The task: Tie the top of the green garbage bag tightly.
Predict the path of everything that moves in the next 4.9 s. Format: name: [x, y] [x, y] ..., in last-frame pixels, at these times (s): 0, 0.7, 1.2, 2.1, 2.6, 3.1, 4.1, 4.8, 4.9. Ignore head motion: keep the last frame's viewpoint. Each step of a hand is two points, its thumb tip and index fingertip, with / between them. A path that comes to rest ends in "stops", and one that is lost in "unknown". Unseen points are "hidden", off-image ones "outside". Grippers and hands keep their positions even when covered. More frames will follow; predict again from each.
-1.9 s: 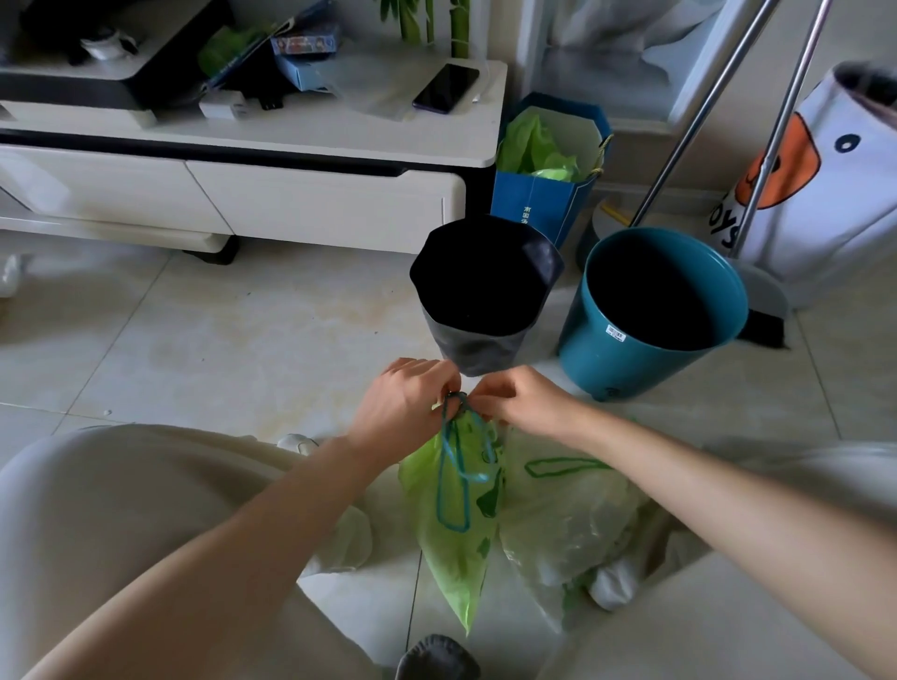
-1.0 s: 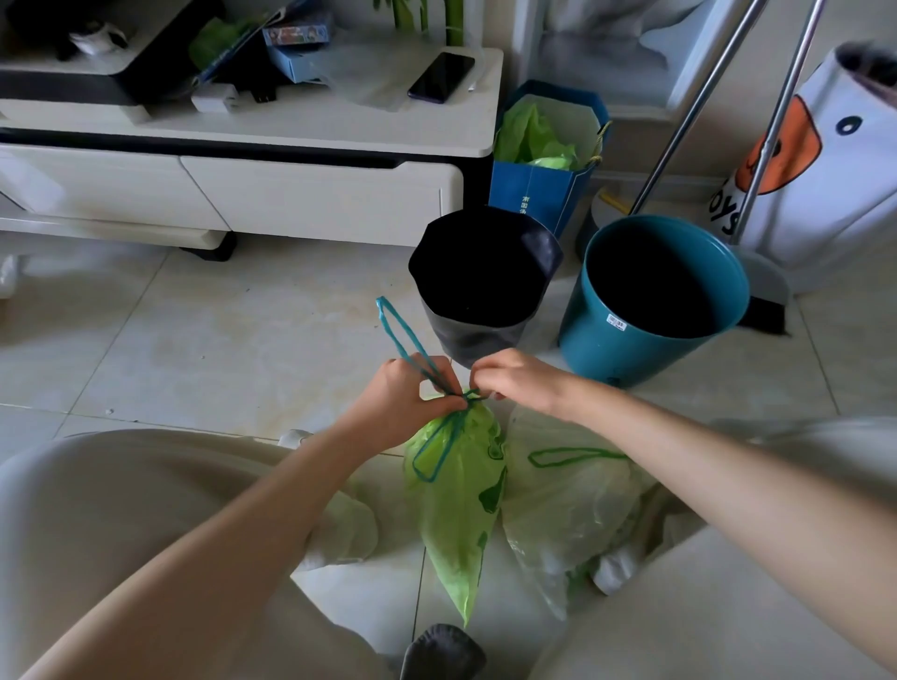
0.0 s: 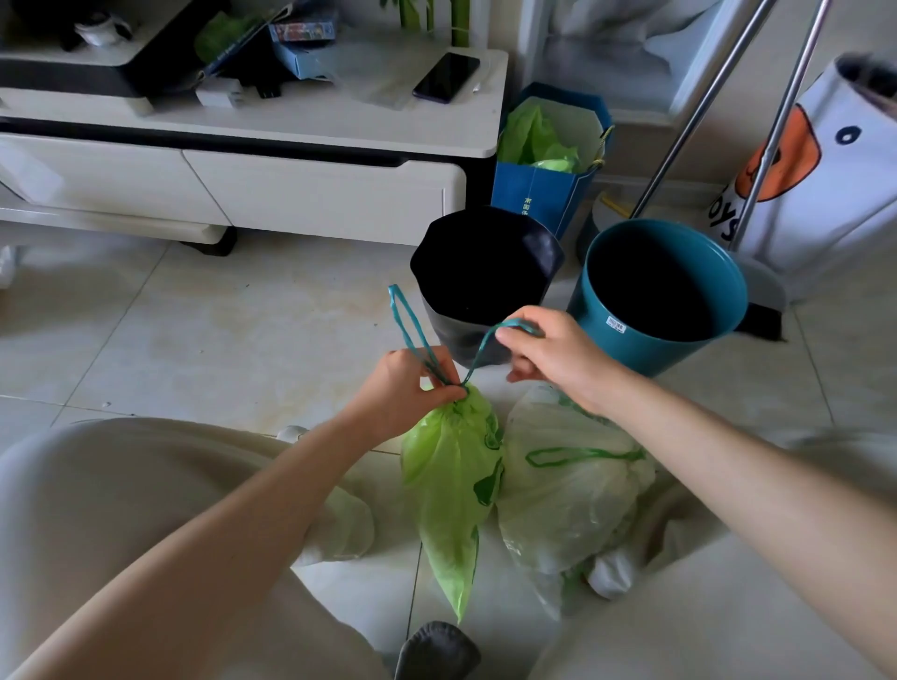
green garbage bag: [453, 487] [445, 489] [449, 482] [460, 474] [469, 480] [473, 484] [470, 492] [617, 546] [670, 558]
white garbage bag: [569, 494] [569, 494] [569, 494] [569, 494] [569, 494] [569, 494] [584, 512] [826, 632] outside
left hand: [461, 392]/[454, 385] [390, 397]/[384, 412] [324, 329]/[320, 332] [472, 256]/[499, 260] [506, 280]/[529, 270] [520, 297]/[541, 285] [530, 318]/[547, 313] [852, 291]/[860, 329] outside
right hand: [500, 334]/[499, 340] [526, 372]/[546, 377] [561, 331]/[571, 343] [505, 321]/[491, 336] [626, 383]/[649, 405] [652, 409]/[653, 423] [578, 432]/[581, 439] outside outside

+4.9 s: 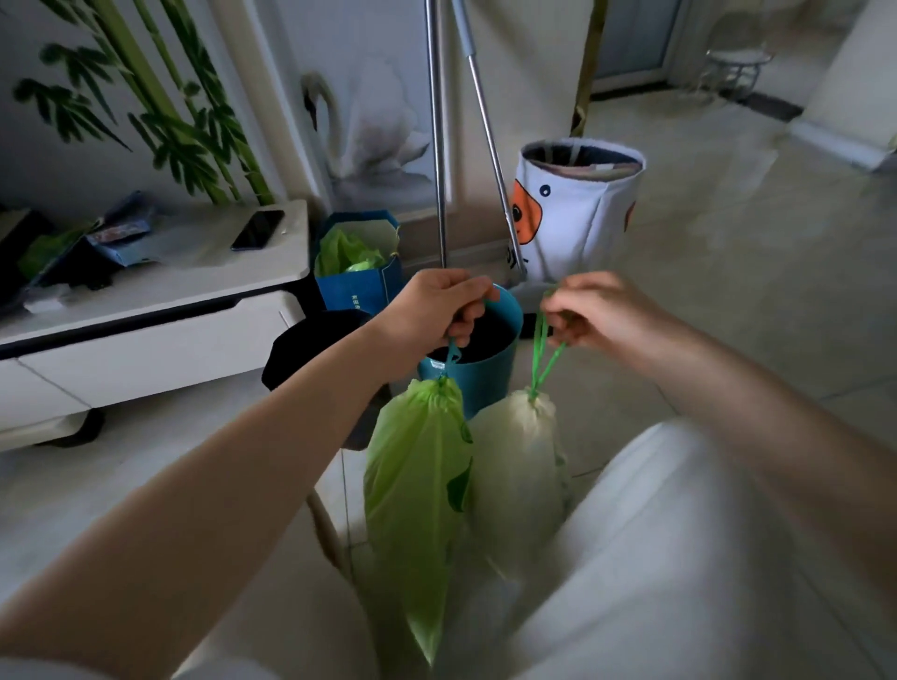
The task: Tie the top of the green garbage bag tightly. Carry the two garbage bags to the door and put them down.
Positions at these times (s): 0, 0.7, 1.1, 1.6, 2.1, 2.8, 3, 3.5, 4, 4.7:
green garbage bag: [418, 502] [649, 296] [763, 113] outside outside hidden hidden hidden hidden hidden
white garbage bag: [516, 480] [715, 321] [802, 176] outside hidden hidden hidden hidden hidden hidden
left hand: [484, 281]/[494, 301] [715, 174]/[725, 184] [849, 49]/[865, 45] outside outside unknown
right hand: [537, 307]/[551, 314] [733, 188]/[731, 205] outside outside unknown

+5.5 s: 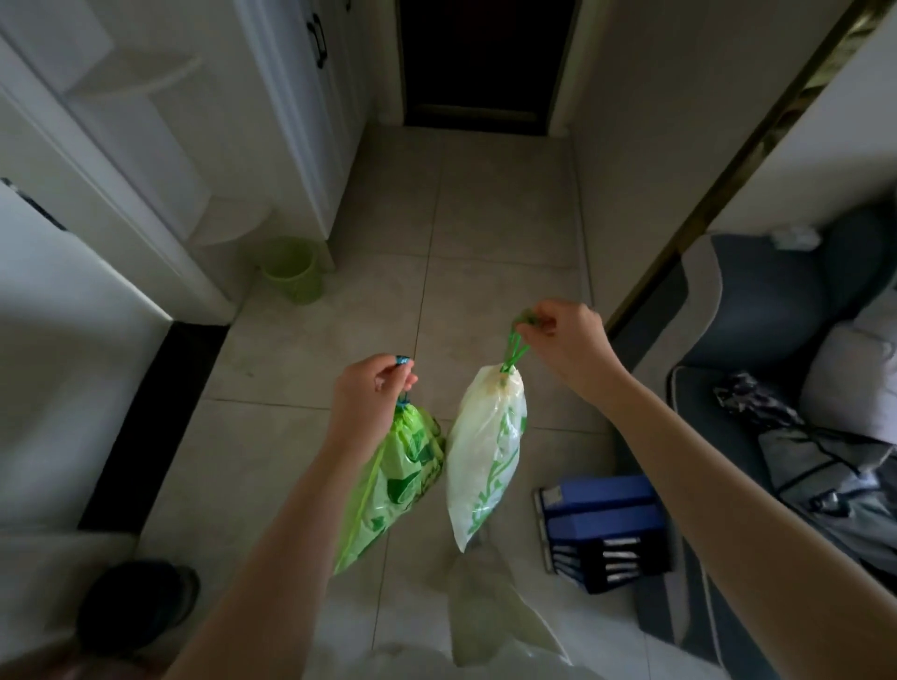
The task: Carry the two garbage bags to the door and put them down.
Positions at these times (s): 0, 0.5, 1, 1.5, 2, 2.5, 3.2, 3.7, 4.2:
green garbage bag: [395, 477] [430, 245] [450, 109] [466, 36] outside outside outside outside [413, 4]
white garbage bag: [486, 449] [497, 239] [502, 104] [510, 27] outside outside outside outside outside
left hand: [405, 364]/[412, 369] [431, 175]/[434, 183] [456, 55]/[458, 62] outside outside outside outside outside outside/[397, 2]
right hand: [521, 320]/[533, 329] [524, 146]/[532, 157] [523, 26]/[530, 38] outside outside outside outside outside outside

